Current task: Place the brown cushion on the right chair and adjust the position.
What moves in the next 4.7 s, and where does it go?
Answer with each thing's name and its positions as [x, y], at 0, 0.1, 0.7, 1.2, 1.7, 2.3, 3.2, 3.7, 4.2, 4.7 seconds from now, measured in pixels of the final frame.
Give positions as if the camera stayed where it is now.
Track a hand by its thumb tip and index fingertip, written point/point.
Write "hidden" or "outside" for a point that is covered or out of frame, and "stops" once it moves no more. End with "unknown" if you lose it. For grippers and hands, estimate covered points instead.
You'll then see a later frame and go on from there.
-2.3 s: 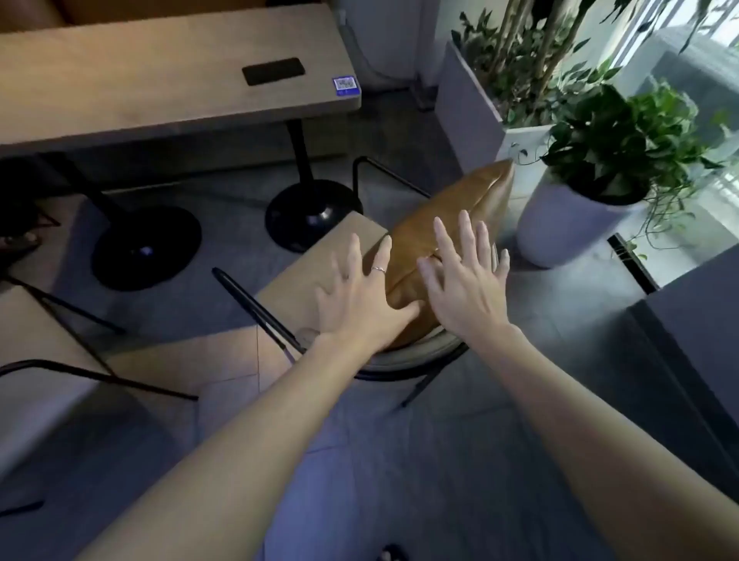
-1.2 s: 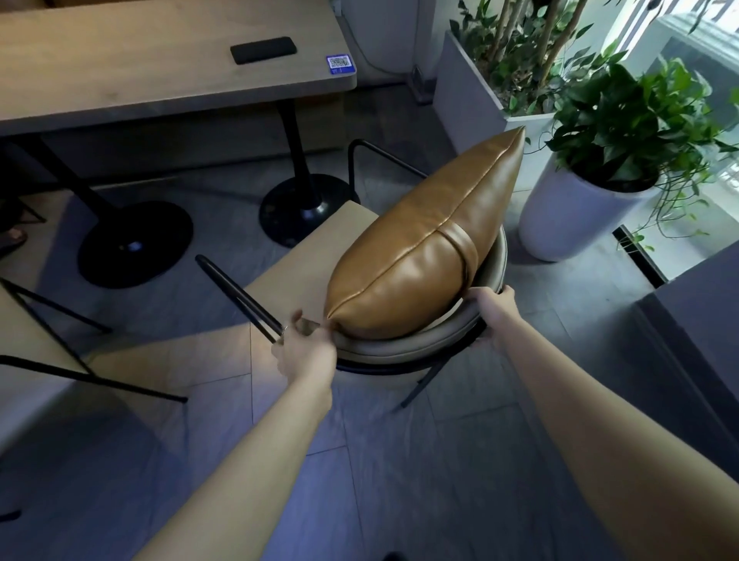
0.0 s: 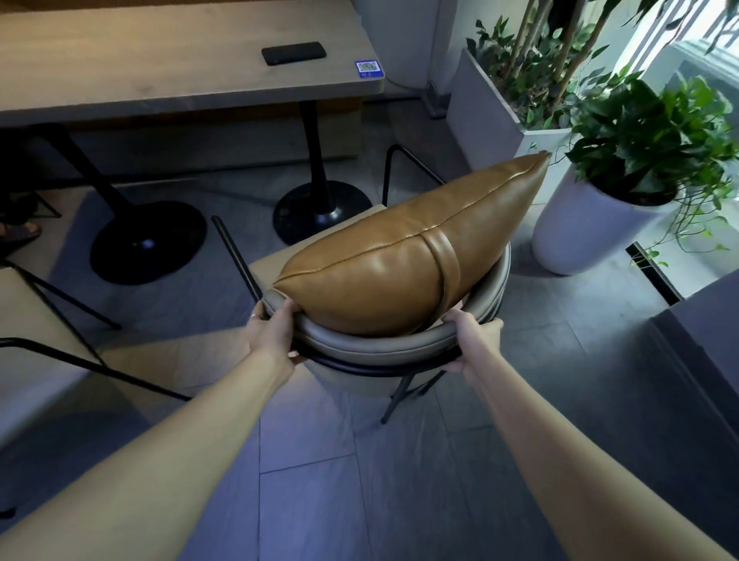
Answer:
grey armchair with black metal frame: [372, 318] [367, 322] [331, 324] [331, 326] [319, 316] [322, 309] [314, 270] [309, 241] [308, 240] [313, 244]
brown leather cushion: [410, 254] [396, 255] [340, 246] [343, 246] [318, 235] [320, 228] [302, 186] [297, 157] [295, 154] [291, 128]
left hand: [299, 297]/[276, 294] [280, 293]/[269, 288] [218, 266]/[211, 262] [217, 276]/[219, 274] [199, 256]/[202, 258] [270, 292]/[200, 277] [253, 239]/[192, 227] [250, 203]/[197, 190] [247, 196]/[184, 181] [353, 125]/[330, 61]
right hand: [442, 318]/[468, 321] [428, 319]/[458, 324] [359, 310]/[408, 328] [364, 310]/[402, 326] [335, 296]/[376, 314] [374, 271]/[423, 275] [347, 235]/[378, 233] [338, 204]/[364, 205] [334, 200]/[366, 204] [344, 195]/[389, 206]

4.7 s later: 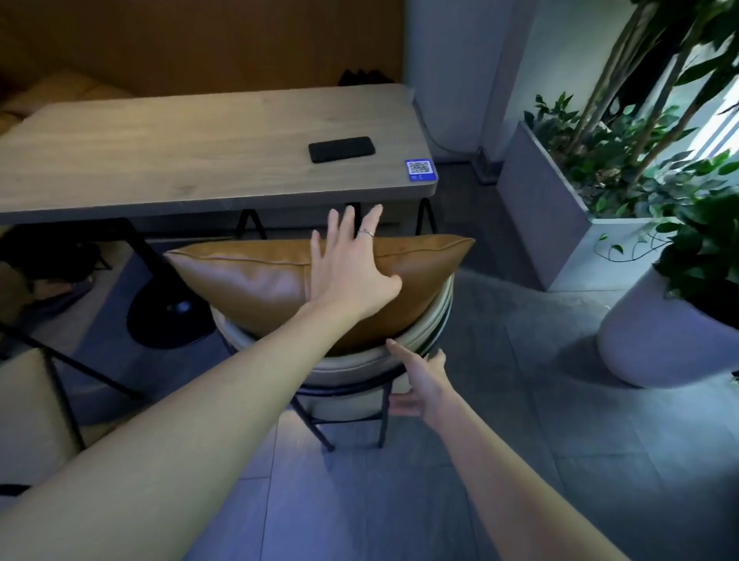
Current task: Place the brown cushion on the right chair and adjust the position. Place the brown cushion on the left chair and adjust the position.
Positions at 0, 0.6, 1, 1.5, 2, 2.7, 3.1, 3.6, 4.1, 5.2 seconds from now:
grey armchair with black metal frame: [341, 364] [326, 368] [335, 371] [181, 349] stops
brown leather cushion: [321, 283] [296, 290] [301, 290] [337, 284] outside stops
grey armchair with black metal frame: [29, 428] [29, 428] [29, 428] [29, 428] [29, 428] [29, 428] [29, 428] [29, 428] [29, 428] [89, 472]
left hand: [398, 274]/[376, 201] [441, 288]/[435, 231] [434, 295]/[433, 238] [309, 280]/[308, 240] unknown
right hand: [380, 341]/[434, 342] [397, 331]/[413, 349] [403, 328]/[419, 353] [338, 283]/[367, 275] unknown

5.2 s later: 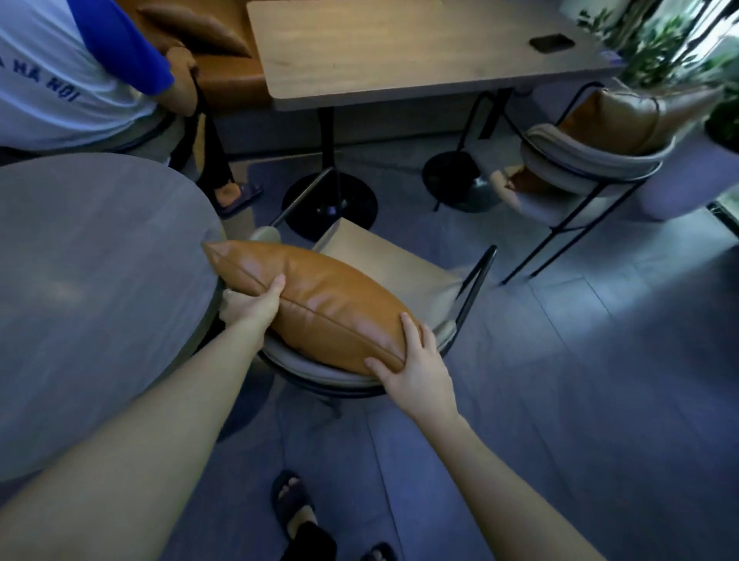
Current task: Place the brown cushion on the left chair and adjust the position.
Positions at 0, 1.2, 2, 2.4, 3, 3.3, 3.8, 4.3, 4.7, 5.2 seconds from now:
grey armchair with black metal frame: [364, 318] [365, 316] [357, 280] [357, 265] [370, 243] [373, 239] [371, 237] [375, 238] [381, 239] [386, 235]
brown leather cushion: [318, 303] [340, 297] [353, 249] [360, 221] [387, 194] [386, 186] [389, 181] [392, 181] [396, 185] [404, 179]
left hand: [283, 273]/[233, 291] [287, 270]/[250, 290] [309, 228]/[271, 256] [321, 204]/[286, 238] [349, 178]/[325, 219] [358, 172]/[330, 214] [336, 157]/[318, 192] [334, 163]/[318, 192] [338, 167]/[322, 197] [346, 162]/[331, 191]
right hand: [365, 357]/[402, 311] [346, 349]/[397, 355] [380, 285]/[417, 281] [392, 250]/[426, 247] [417, 214]/[430, 210] [419, 207]/[428, 205] [380, 216]/[398, 229] [385, 221]/[427, 232] [388, 227]/[417, 236] [395, 218]/[417, 227]

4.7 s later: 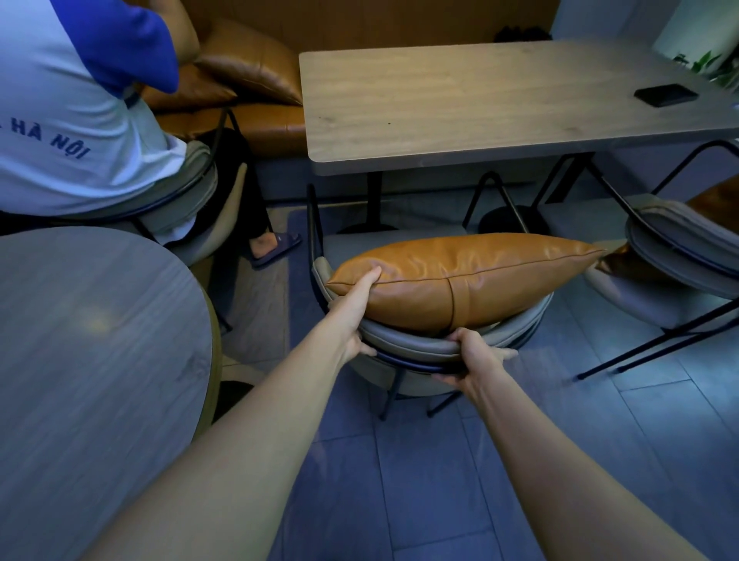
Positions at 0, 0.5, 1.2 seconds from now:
brown leather cushion: [460, 278] [471, 268] [468, 272]
left hand: [385, 269]/[359, 294] [397, 260]/[372, 286] [389, 267]/[362, 293]
right hand: [448, 342]/[485, 349] [457, 328]/[485, 335] [453, 333]/[513, 338]

